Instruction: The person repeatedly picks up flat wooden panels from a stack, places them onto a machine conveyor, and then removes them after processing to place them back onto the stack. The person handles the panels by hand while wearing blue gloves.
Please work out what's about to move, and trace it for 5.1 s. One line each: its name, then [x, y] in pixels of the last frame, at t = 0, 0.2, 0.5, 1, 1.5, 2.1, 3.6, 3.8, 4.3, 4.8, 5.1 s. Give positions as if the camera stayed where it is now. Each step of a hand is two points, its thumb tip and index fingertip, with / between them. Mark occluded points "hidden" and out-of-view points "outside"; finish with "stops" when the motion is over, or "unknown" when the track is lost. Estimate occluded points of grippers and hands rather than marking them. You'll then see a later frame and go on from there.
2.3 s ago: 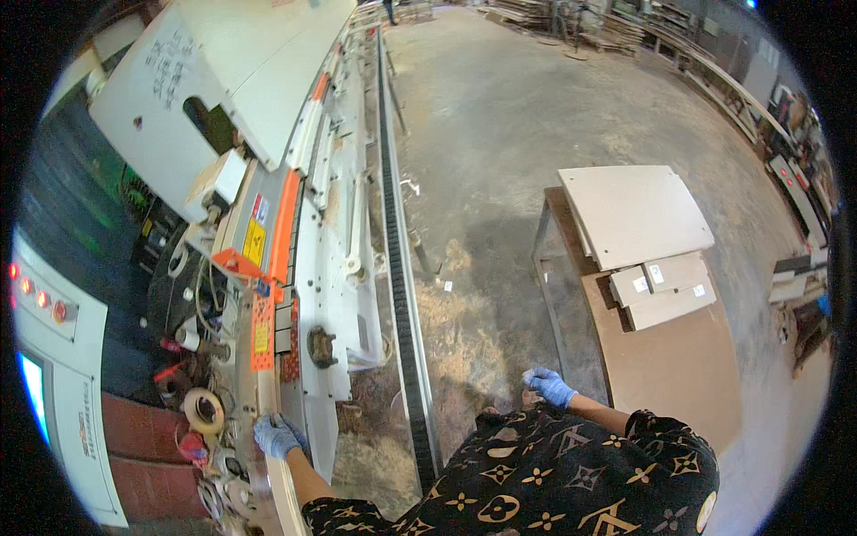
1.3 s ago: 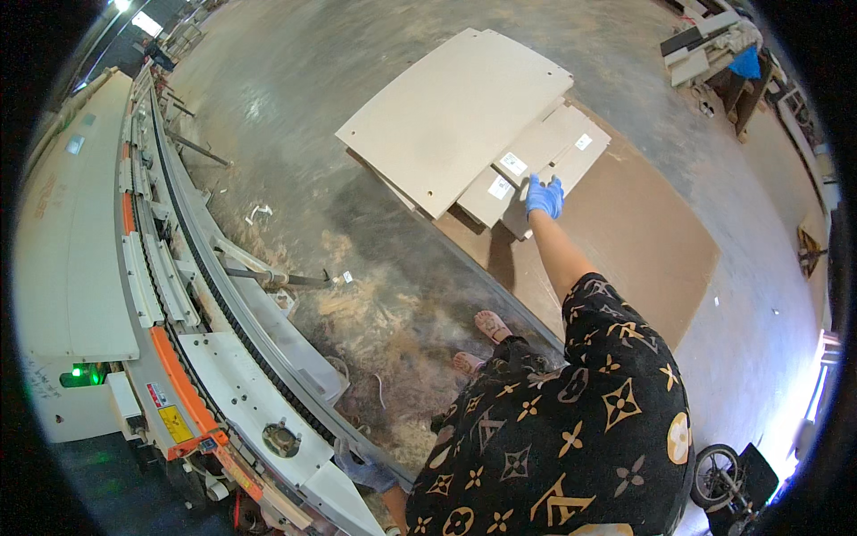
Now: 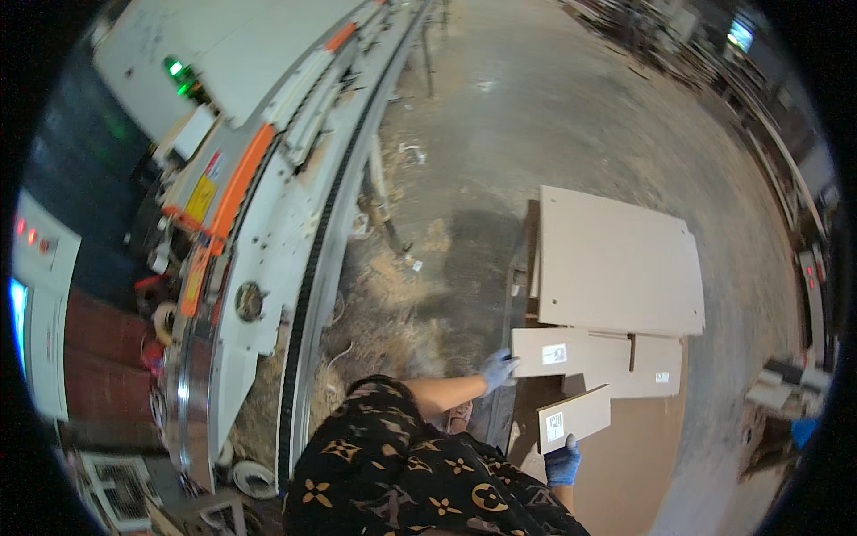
small beige labeled panel: [574, 417] [513, 399] [401, 380] [356, 370] [340, 365] [315, 378] [203, 322] [206, 308] [219, 285] hidden hidden
small beige labeled panel: [550, 351] [421, 351] [232, 345] [193, 328] [202, 305] hidden hidden hidden hidden hidden hidden
long beige labeled panel: [629, 381] [629, 381] [629, 381] [629, 381] [629, 381] [629, 381] [629, 381] [629, 381] [629, 381] [629, 381] [606, 365]
left hand: [520, 359]/[517, 355] [390, 372]/[388, 360] [240, 374]/[243, 370] [220, 352]/[204, 343] [222, 325]/[208, 321] [244, 291]/[231, 284] [220, 341]/[206, 332] [222, 326]/[208, 320] [228, 303]/[216, 303] [233, 286]/[217, 276] [261, 338]/[254, 324]
right hand: [572, 437]/[564, 425] [544, 407]/[534, 397] [465, 374]/[454, 370] [433, 368]/[426, 365] [433, 372]/[427, 367] [424, 390]/[426, 376] [381, 373]/[380, 366] [385, 373]/[384, 366] [406, 375]/[405, 370] [500, 385]/[503, 388] [558, 367]/[552, 370]

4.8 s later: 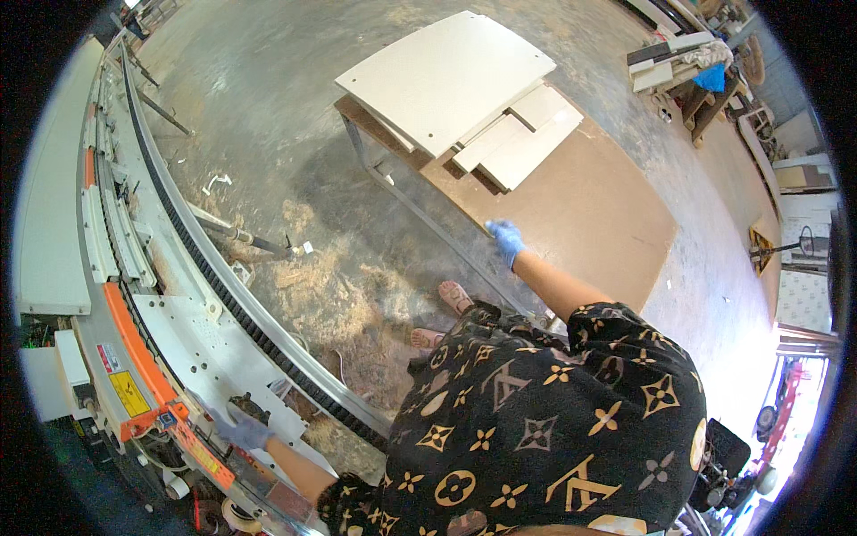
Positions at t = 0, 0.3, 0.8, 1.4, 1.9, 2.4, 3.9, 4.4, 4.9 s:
long beige labeled panel: [532, 151] [531, 141] [542, 159] [336, 280] outside [246, 529] hidden hidden hidden
narrow beige panel with drilled holes: hidden hidden hidden [539, 162] [539, 162] [539, 162] [527, 189] [317, 208] [234, 471]
plain beige rectangular panel: hidden hidden [540, 109] [540, 109] [540, 109] [540, 109] [540, 109] [540, 109] [530, 132]
left hand: [228, 406]/[210, 417] [295, 408]/[277, 408] [375, 322]/[357, 308] [354, 378]/[344, 347] outside/[328, 529] [308, 518]/[299, 530] [360, 375]/[329, 364] [409, 337]/[336, 329] [355, 491]/[304, 511]
right hand: [483, 224]/[485, 225] [502, 176]/[499, 184] [520, 248]/[510, 243] [411, 264]/[399, 266] [269, 456]/[267, 449] [272, 483]/[269, 481] [503, 243]/[496, 240] [437, 297]/[423, 277] [510, 148]/[503, 161]

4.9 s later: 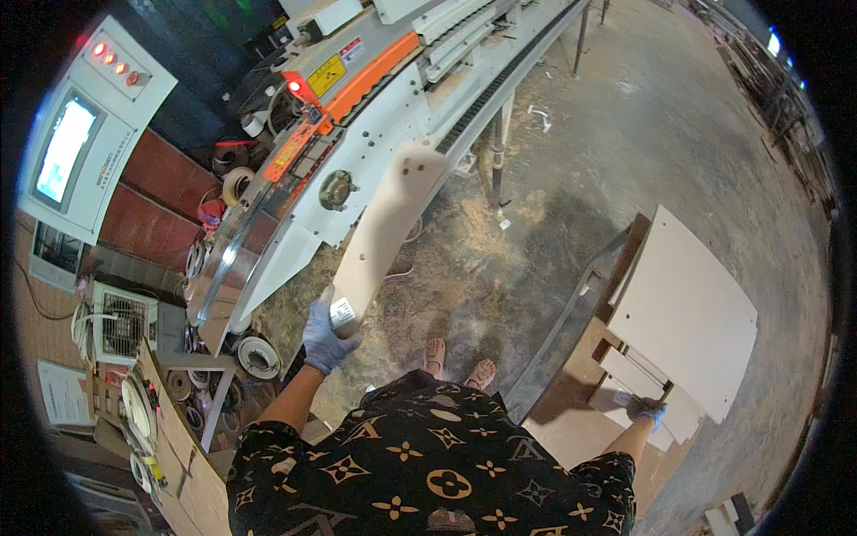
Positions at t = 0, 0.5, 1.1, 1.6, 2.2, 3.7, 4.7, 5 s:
narrow beige panel with drilled holes: [383, 234] [294, 235] [257, 214] [277, 181] hidden hidden hidden hidden
plain beige rectangular panel: [679, 414] [657, 427] [619, 336] [492, 266] [364, 249] [287, 183] hidden hidden
left hand: [359, 333]/[331, 288] [293, 309]/[272, 278] [260, 257]/[249, 251] [288, 214]/[275, 211] [386, 269]/[398, 259] [303, 211]/[291, 203] [338, 165]/[324, 164] [353, 202]/[349, 186]
right hand: [663, 400]/[651, 398] [647, 438]/[646, 436] [608, 372]/[608, 361] [518, 316]/[519, 308] [424, 286]/[428, 281] [461, 307]/[460, 303] [484, 326]/[484, 323] [600, 327]/[595, 329]

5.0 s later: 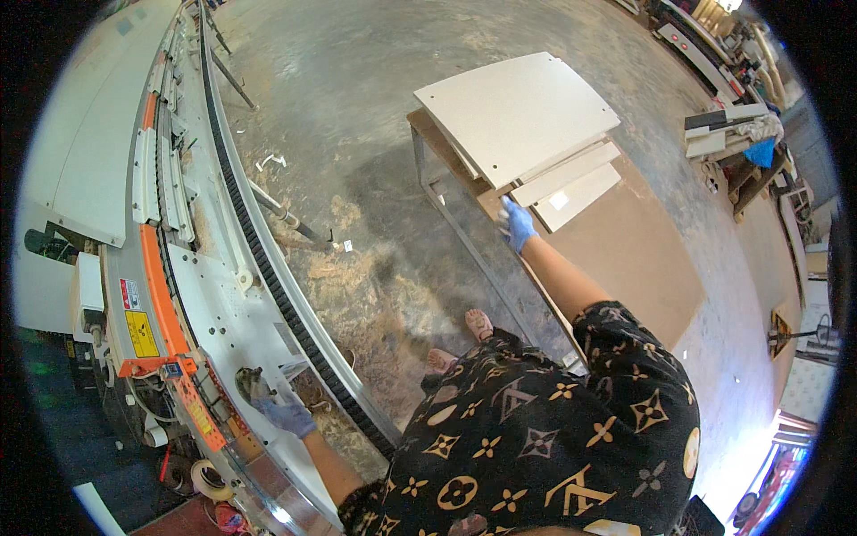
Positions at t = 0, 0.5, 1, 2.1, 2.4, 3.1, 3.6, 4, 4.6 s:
long narrow beige strip: [565, 174] [574, 163] [556, 197] [274, 493] [271, 494] [248, 461] [256, 403] hidden hidden
narrow beige labeled strip: hidden hidden [581, 163] [581, 163] [581, 163] [581, 163] [581, 163] [589, 142] [579, 186]
left hand: [279, 383]/[260, 379] [366, 362]/[352, 354] [451, 314]/[438, 303] outside [327, 530]/outside [286, 494]/[284, 504] [285, 407]/[268, 414] [394, 359]/[371, 358] [491, 276]/[473, 264]
right hand: [504, 199]/[502, 206] [514, 194]/[521, 187] [496, 268]/[481, 250] [423, 341]/[408, 322] [433, 342]/[419, 322] [456, 309]/[449, 291] [556, 219]/[563, 203] [561, 187]/[550, 161] [535, 243]/[516, 222]

